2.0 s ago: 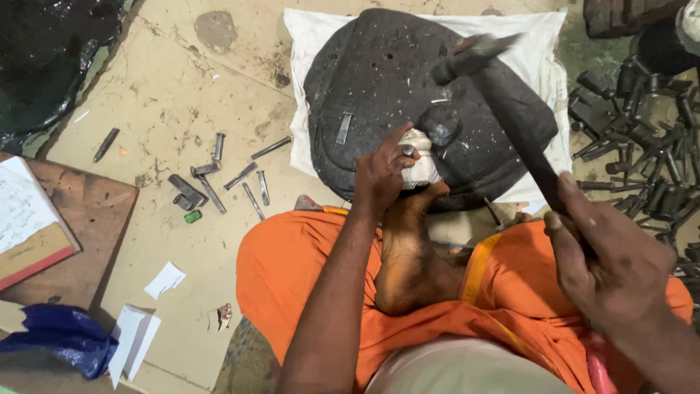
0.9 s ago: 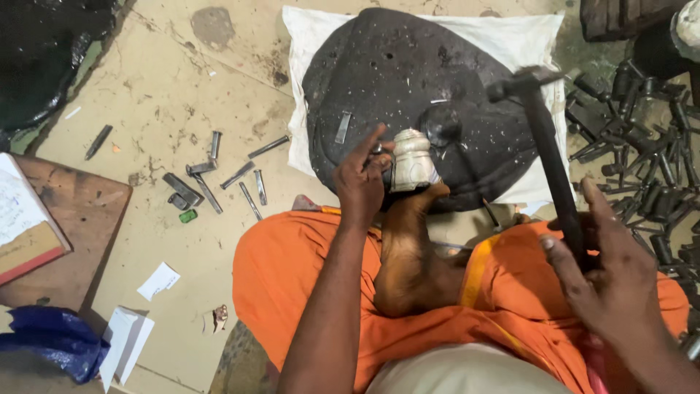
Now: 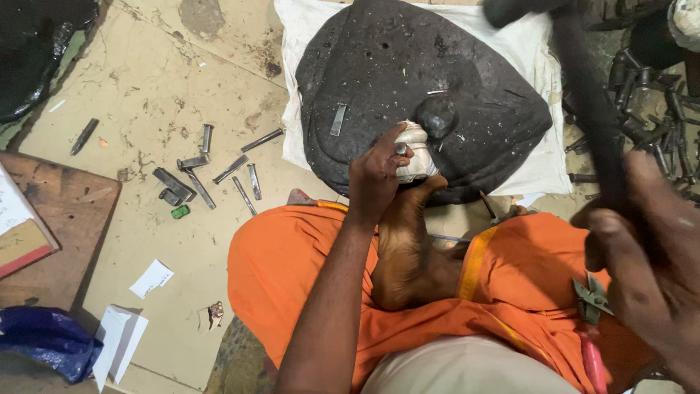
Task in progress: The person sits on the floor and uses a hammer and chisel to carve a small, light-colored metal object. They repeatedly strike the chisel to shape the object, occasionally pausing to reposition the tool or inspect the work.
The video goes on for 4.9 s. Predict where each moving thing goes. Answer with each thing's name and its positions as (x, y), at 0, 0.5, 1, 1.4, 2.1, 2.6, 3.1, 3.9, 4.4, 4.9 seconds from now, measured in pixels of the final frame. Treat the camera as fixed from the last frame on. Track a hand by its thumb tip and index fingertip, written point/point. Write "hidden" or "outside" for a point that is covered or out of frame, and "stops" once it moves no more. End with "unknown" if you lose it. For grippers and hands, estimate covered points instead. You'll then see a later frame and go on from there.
hammer with dark handle: (580, 71) (505, 110) (461, 152) (462, 153) (445, 172) (506, 153) (516, 168) (460, 165) (513, 162) (456, 174)
small steel chisel: (401, 150) (400, 150) (402, 154) (403, 155) (404, 156) (386, 168) (400, 157) (409, 161) (411, 162) (413, 170)
left hand: (402, 149)/(404, 124) (401, 150)/(402, 121) (403, 153)/(401, 125) (399, 156)/(401, 127) (402, 159)/(395, 130) (384, 167)/(387, 144) (398, 159)/(408, 139) (413, 156)/(409, 134) (408, 160)/(406, 134) (408, 168)/(408, 138)
right hand: (609, 227)/(631, 166) (564, 216)/(571, 170) (528, 232)/(513, 184) (526, 232)/(519, 185) (522, 249)/(506, 207) (536, 233)/(550, 191) (548, 239)/(556, 198) (520, 233)/(503, 186) (538, 244)/(538, 201) (533, 257)/(510, 212)

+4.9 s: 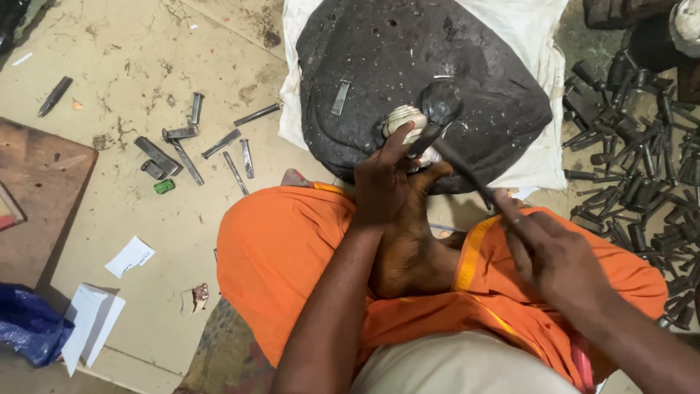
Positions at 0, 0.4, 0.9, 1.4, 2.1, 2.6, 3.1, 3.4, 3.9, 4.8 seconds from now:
hammer with dark handle: (455, 163) (472, 163) (457, 168) (514, 184) (527, 167) (573, 108) (504, 119) (471, 137) (452, 161) (447, 169)
small steel chisel: (412, 156) (413, 154) (415, 156) (352, 138) (402, 130) (411, 129) (415, 131) (410, 135) (406, 141) (397, 151)
left hand: (407, 154)/(410, 123) (411, 155)/(412, 124) (427, 161)/(409, 125) (359, 141)/(360, 117) (400, 131)/(410, 109) (413, 124)/(419, 103) (420, 124)/(418, 98) (414, 135)/(411, 104) (397, 149)/(405, 108) (387, 156)/(396, 117)
right hand: (526, 250)/(508, 204) (529, 244)/(521, 199) (513, 252)/(505, 207) (539, 250)/(553, 218) (555, 244)/(566, 212) (600, 226)/(615, 183) (537, 204)/(540, 168) (527, 223)/(521, 178) (520, 234)/(515, 195) (518, 241)/(514, 201)

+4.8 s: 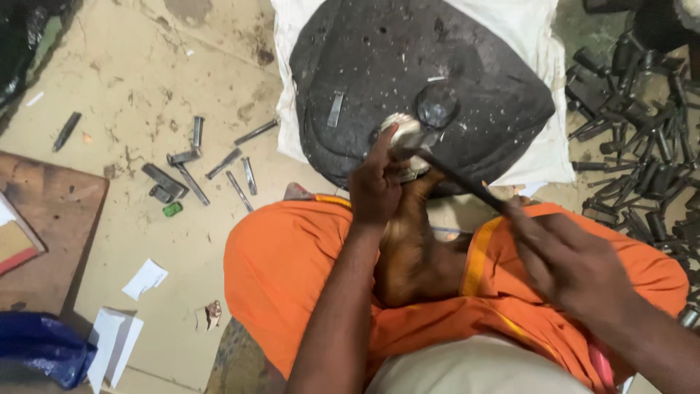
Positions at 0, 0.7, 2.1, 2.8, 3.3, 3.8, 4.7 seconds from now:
hammer with dark handle: (448, 172) (477, 179) (558, 98) (442, 152) (517, 133) (452, 159) (477, 179)
small steel chisel: (398, 156) (388, 163) (384, 136) (388, 138) (390, 138) (392, 141) (377, 137)
left hand: (388, 162)/(394, 124) (393, 165)/(391, 154) (394, 139)/(385, 107) (388, 138)/(388, 103) (398, 142)/(390, 104) (393, 138)/(392, 104) (376, 146)/(382, 129)
right hand: (527, 240)/(519, 200) (525, 239)/(531, 203) (578, 235)/(578, 199) (480, 229)/(477, 189) (526, 213)/(538, 186) (487, 237)/(489, 202) (494, 246)/(500, 211)

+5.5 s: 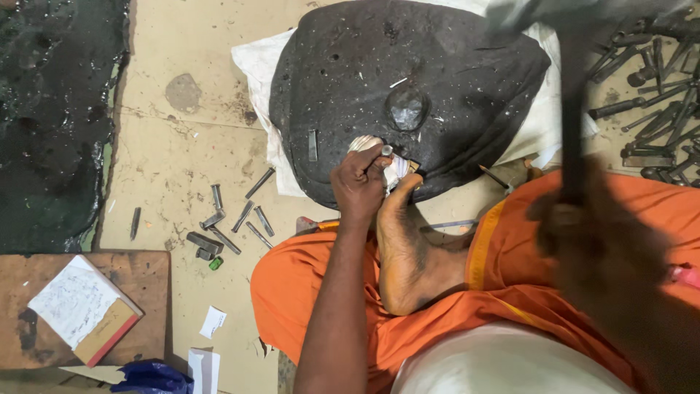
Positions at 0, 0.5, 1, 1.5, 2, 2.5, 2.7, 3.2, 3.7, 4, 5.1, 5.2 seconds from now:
hammer with dark handle: (573, 77) (440, 163) (464, 139) (461, 149) (486, 162) (488, 156) (475, 137) (454, 117) (443, 120) (466, 89) (470, 145) (467, 143)
small steel chisel: (386, 151) (390, 153) (394, 153) (398, 153) (380, 143) (377, 151) (377, 149) (375, 150) (378, 148) (376, 148) (359, 157) (360, 156)
left hand: (383, 156)/(382, 143) (388, 155)/(385, 142) (389, 156)/(390, 146) (396, 154)/(394, 145) (379, 148)/(382, 137) (380, 159)/(372, 148) (379, 157)/(374, 144) (369, 157)/(370, 144) (375, 157)/(371, 146) (377, 156)/(370, 146) (371, 164)/(367, 152) (372, 164)/(369, 153)
right hand: (546, 207)/(551, 163) (512, 210)/(506, 170) (515, 216)/(514, 186) (514, 214)/(515, 182) (520, 223)/(521, 187) (525, 229)/(524, 183) (521, 213)/(521, 163) (502, 199)/(494, 157) (492, 178)/(482, 133) (541, 188)/(542, 143) (528, 218)/(526, 171) (527, 216)/(529, 171)

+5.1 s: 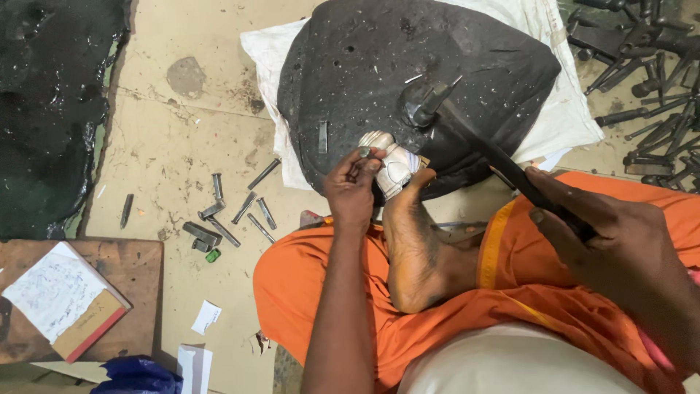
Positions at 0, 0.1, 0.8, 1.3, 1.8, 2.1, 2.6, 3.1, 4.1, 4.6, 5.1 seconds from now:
hammer with dark handle: (481, 144) (478, 142) (472, 140) (482, 104) (527, 145) (524, 157) (510, 164) (465, 170) (522, 149) (470, 172) (543, 136)
small steel chisel: (364, 153) (366, 152) (381, 153) (383, 153) (357, 147) (378, 145) (394, 150) (402, 151) (410, 146) stops
left hand: (376, 161)/(373, 148) (378, 161)/(375, 149) (386, 156)/(393, 145) (386, 155)/(394, 145) (371, 150)/(371, 137) (379, 154)/(378, 139) (392, 154)/(394, 141) (396, 155)/(403, 140) (399, 152)/(411, 139) stops
right hand: (537, 219)/(537, 172) (536, 217)/(539, 172) (532, 212)/(539, 163) (550, 208)/(542, 179) (575, 229)/(588, 185) (565, 237)/(571, 197) (553, 234)/(561, 197) (515, 227)/(512, 199) (544, 231)/(553, 187) (504, 239)/(502, 209) (578, 235)/(578, 201)

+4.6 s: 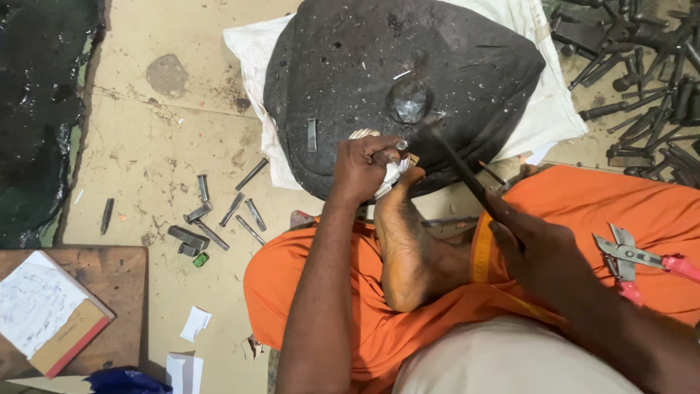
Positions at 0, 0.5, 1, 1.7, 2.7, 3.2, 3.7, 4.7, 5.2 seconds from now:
hammer with dark handle: (459, 167) (531, 130) (478, 169) (458, 174) (454, 175) (484, 165) (551, 128) (500, 165) (635, 117)
small steel chisel: (401, 146) (403, 147) (398, 145) (404, 154) (402, 157) (385, 141) (393, 148) (387, 147) (398, 152)
left hand: (389, 151)/(400, 138) (390, 149)/(402, 136) (389, 151)/(395, 139) (393, 153)/(405, 142) (390, 156)/(401, 145) (379, 149)/(383, 137) (384, 153)/(390, 139) (383, 150)/(391, 142) (382, 155)/(397, 143)
right hand: (495, 233)/(492, 204) (567, 227)/(566, 194) (520, 248)/(521, 213) (508, 243)/(507, 213) (503, 247)/(504, 220) (513, 244)/(522, 209) (534, 227)/(536, 216) (519, 245)/(533, 206) (552, 224)/(549, 195)

